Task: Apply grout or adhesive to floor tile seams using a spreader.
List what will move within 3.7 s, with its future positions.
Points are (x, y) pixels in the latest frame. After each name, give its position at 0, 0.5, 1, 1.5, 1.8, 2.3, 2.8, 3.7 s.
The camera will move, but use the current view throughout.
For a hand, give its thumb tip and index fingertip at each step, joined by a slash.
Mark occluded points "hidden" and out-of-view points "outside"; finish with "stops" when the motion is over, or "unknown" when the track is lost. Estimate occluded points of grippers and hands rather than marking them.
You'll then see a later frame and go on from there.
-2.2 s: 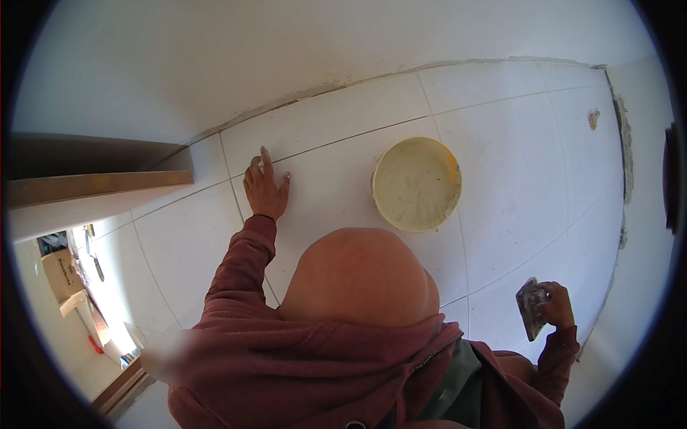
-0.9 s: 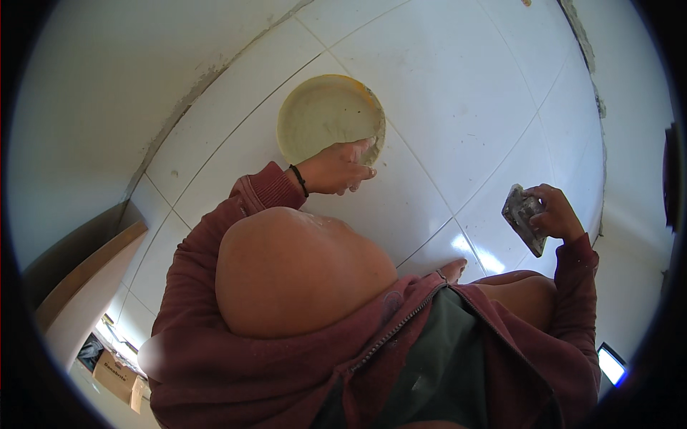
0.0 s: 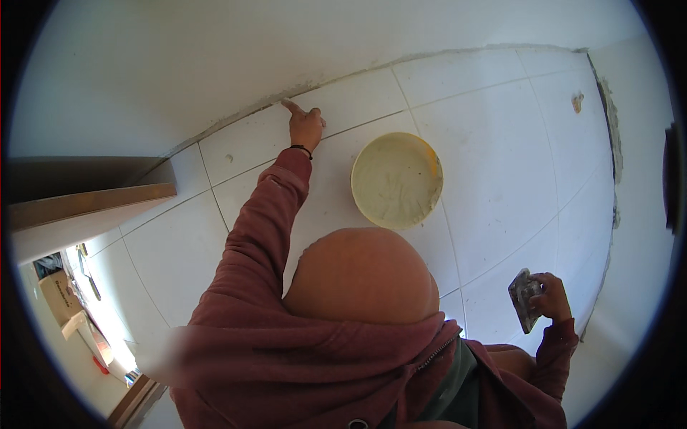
left hand: (315, 110)/(285, 102) (310, 110)/(285, 107) (330, 102)/(326, 98) (314, 106)/(311, 105) (320, 107)/(317, 104) (301, 112)/(282, 112) (327, 101)/(333, 105) (313, 112)/(280, 116)

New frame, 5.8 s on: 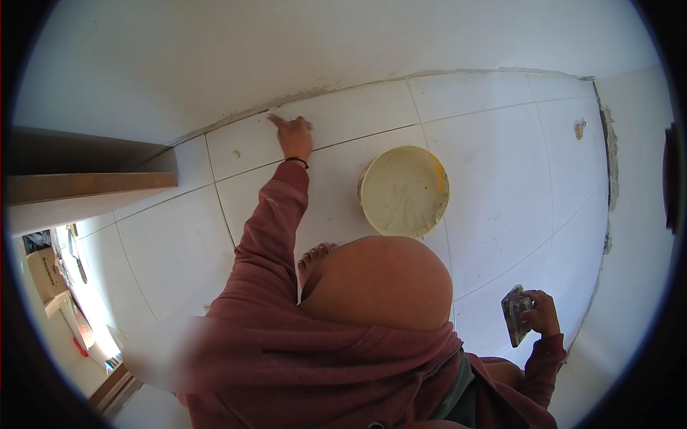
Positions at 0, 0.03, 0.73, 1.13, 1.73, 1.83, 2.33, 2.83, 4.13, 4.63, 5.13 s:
left hand: (307, 119)/(289, 110) (302, 117)/(282, 109) (306, 114)/(281, 110) (309, 109)/(279, 111) (409, 197)/(418, 178) (413, 225)/(423, 208) (395, 199)/(403, 199) (292, 122)/(267, 113) (296, 119)/(270, 114) (344, 120)/(336, 113) (344, 104)/(306, 102)

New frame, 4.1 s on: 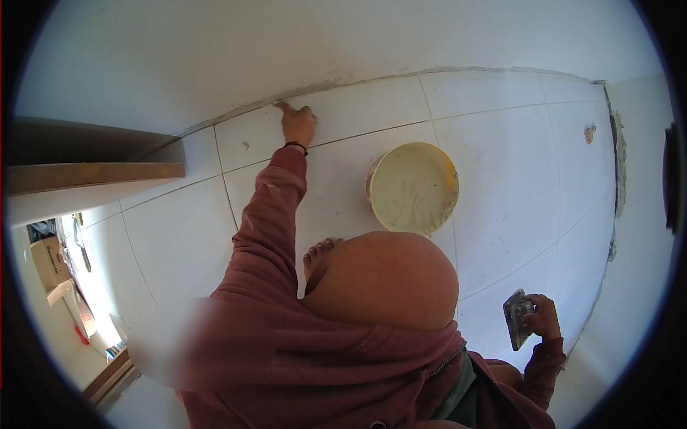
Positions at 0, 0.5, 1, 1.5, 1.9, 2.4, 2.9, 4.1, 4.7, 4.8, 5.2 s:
left hand: (306, 112)/(281, 106) (355, 115)/(348, 107) (355, 98)/(317, 95) (425, 125)/(424, 102) (424, 244)/(435, 216) (417, 242)/(423, 227) (272, 122)/(253, 117) (288, 114)/(270, 109) (281, 115)/(253, 117) (285, 113)/(253, 114) (300, 125)/(276, 107)

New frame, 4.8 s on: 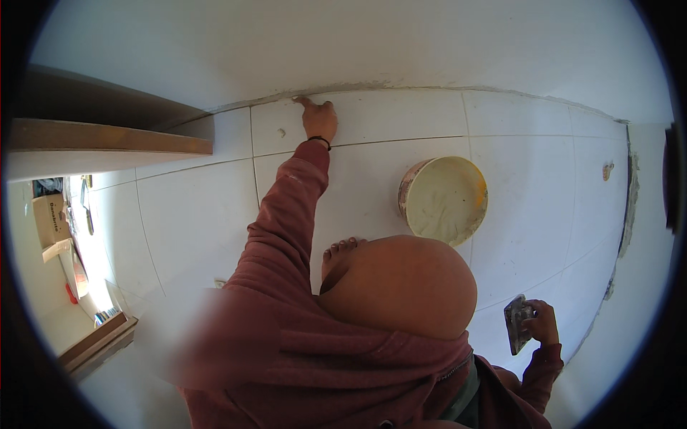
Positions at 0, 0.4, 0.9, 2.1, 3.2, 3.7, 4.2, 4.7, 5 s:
left hand: (325, 104)/(292, 101) (337, 118)/(316, 97) (324, 114)/(309, 105) (286, 112)/(260, 107) (299, 112)/(278, 101) (343, 108)/(309, 100) (302, 111)/(300, 105) (275, 107)/(263, 104) (346, 106)/(318, 100)

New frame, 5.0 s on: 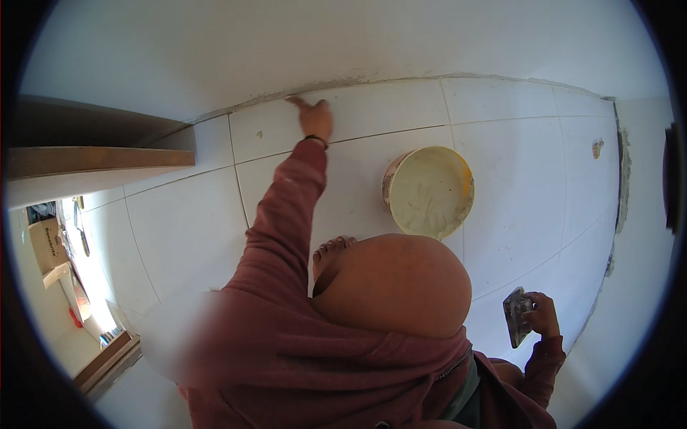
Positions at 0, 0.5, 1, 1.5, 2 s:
grout-covered hand spreader: (517, 315) (516, 319) (519, 310) (513, 299) (502, 305)
left hand: (322, 105)/(295, 102) (362, 140)/(355, 127) (247, 146)/(221, 131) (396, 136)/(399, 106) (347, 150)/(345, 114)
right hand: (523, 318)/(525, 297) (523, 322)/(526, 300) (525, 313)/(527, 292) (521, 301)/(518, 280) (509, 307)/(500, 291)

